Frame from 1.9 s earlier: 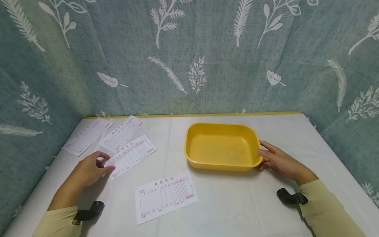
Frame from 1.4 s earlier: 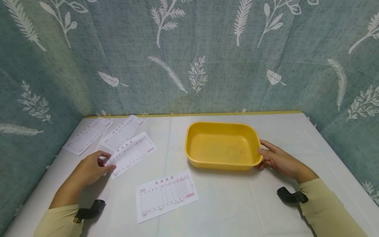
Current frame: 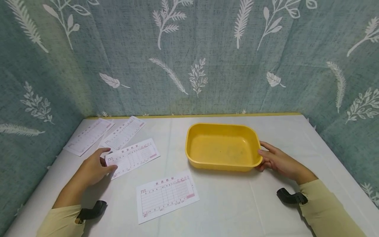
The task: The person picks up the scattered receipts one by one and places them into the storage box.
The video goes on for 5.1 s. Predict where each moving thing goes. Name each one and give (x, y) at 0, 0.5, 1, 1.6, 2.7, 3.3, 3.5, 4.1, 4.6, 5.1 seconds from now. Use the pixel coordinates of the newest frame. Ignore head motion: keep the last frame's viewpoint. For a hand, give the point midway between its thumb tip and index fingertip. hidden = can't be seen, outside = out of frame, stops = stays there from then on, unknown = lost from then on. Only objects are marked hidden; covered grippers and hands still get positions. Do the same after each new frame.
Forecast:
white paper receipt with red print: (133, 157) (133, 157) (131, 153) (130, 147) (127, 144) (130, 140) (134, 139) (146, 135) (160, 136) (174, 137)
left hand: (109, 158) (108, 166) (108, 159) (102, 145) (95, 138) (97, 136) (101, 135) (114, 133) (128, 131) (144, 130)

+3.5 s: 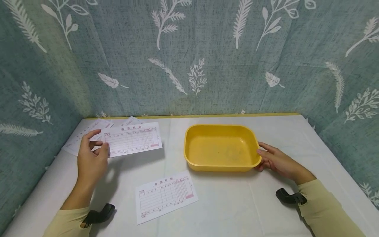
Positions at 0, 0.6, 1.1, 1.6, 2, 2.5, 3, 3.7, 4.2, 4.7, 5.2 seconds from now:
white paper receipt with red print: (133, 140) (145, 136) (159, 137) (173, 137) (182, 140) (190, 146) (195, 147) (204, 150) (209, 152) stops
left hand: (100, 136) (113, 134) (127, 132) (143, 130) (154, 132) (163, 137) (173, 138) (183, 139) (187, 141) (188, 143) (189, 146)

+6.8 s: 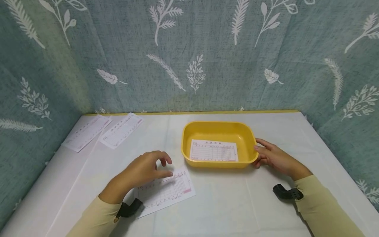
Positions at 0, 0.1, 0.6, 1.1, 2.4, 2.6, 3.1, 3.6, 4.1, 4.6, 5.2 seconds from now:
left hand: (167, 169) (167, 172) (162, 179) (162, 180) (160, 180) (160, 180) (160, 181) (161, 180) (162, 177) (164, 172) (169, 172)

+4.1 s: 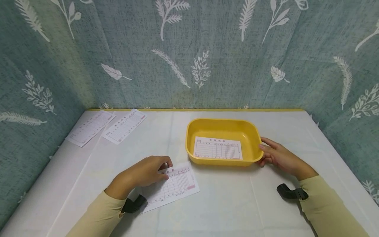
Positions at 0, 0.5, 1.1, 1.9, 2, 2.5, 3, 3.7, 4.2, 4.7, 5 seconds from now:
white paper receipt with red print: (170, 187) (171, 185) (177, 185) (187, 173) (187, 172) (194, 159) (198, 151) (206, 147) (209, 146) (213, 145) (213, 146)
left hand: (166, 174) (167, 169) (172, 169) (176, 160) (176, 159) (183, 148) (189, 140) (196, 133) (200, 133) (203, 133) (205, 134)

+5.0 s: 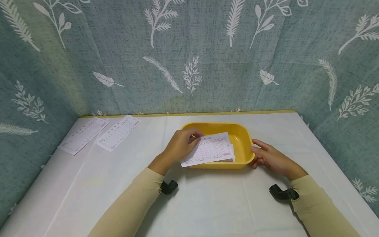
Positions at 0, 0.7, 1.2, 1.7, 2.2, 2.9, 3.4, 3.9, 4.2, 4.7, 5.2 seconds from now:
left hand: (197, 138) (200, 139) (200, 137) (199, 140) (200, 141) (200, 143) (200, 142) (184, 128) (165, 122) (143, 122) (127, 125)

